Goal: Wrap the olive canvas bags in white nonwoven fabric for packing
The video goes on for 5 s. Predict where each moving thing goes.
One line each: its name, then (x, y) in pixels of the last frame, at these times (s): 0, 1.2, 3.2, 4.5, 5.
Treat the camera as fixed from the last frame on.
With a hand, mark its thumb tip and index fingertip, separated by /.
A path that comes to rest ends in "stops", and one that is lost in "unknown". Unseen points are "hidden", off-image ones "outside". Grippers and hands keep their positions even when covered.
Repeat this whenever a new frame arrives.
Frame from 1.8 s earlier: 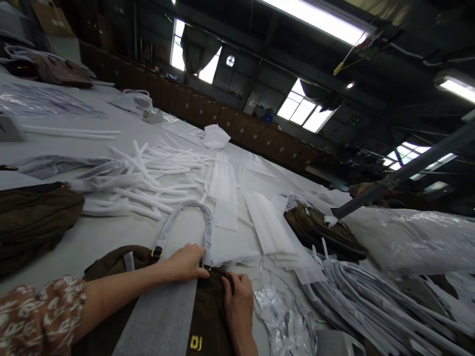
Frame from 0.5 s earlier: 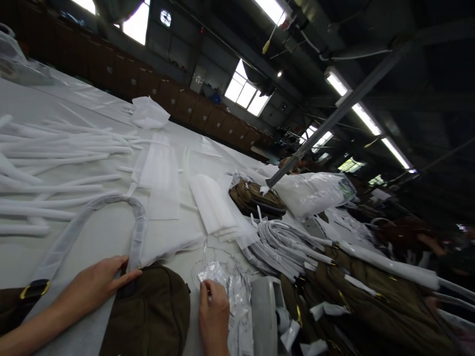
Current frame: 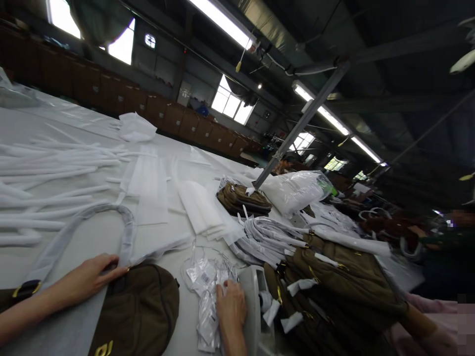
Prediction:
olive canvas bag with white wrap: hidden (69, 346) outside (37, 339) (30, 349)
right hand: (223, 281)/(223, 286) (261, 272)/(257, 272) outside (48, 282)/(39, 288) (22, 297)/(21, 287)

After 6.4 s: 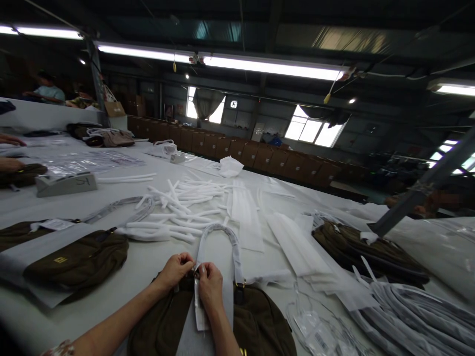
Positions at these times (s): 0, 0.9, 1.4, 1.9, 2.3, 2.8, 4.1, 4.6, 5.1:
olive canvas bag with white wrap: (204, 331) (204, 331) (204, 331) (204, 331) (204, 331) (204, 331) (206, 321) (207, 333) (202, 333)
white barcode hang tag: (200, 309) (204, 308) (201, 287) (199, 269) (195, 267) (149, 309) (159, 277) (159, 277) hidden

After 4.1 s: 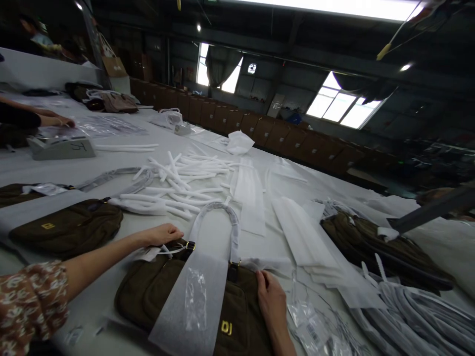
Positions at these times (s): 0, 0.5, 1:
olive canvas bag with white wrap: (194, 302) (195, 312) (187, 316)
left hand: (186, 234)/(174, 242) (191, 243)/(180, 250) (196, 234)/(187, 250)
right hand: (261, 270)/(257, 277) (251, 266)/(252, 285) (255, 276)/(249, 299)

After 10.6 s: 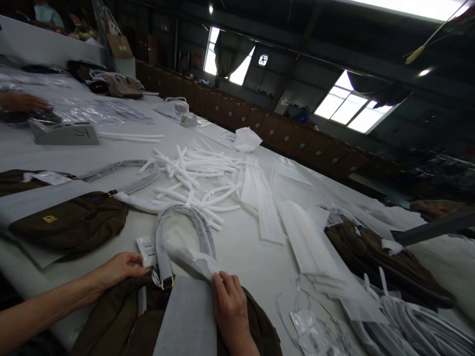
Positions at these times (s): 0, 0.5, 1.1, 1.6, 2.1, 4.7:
olive canvas bag with white wrap: (186, 326) (190, 315) (189, 311) (183, 326) (176, 304) (155, 312)
left hand: (151, 270)/(152, 268) (145, 264)/(147, 261) (137, 250)/(133, 256) (152, 274)/(141, 279) (154, 243)/(150, 267) (111, 289)/(117, 258)
right hand: (222, 286)/(212, 274) (228, 272)/(230, 266) (225, 270)/(234, 260) (172, 272)/(167, 275) (176, 253)/(179, 275) (219, 275)/(227, 263)

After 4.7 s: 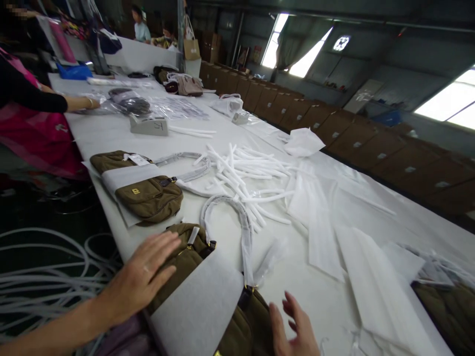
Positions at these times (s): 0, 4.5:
olive canvas bag with white wrap: (200, 305) (213, 334)
left hand: (169, 267)/(177, 242) (177, 304)/(196, 299)
right hand: (263, 295)/(271, 283) outside

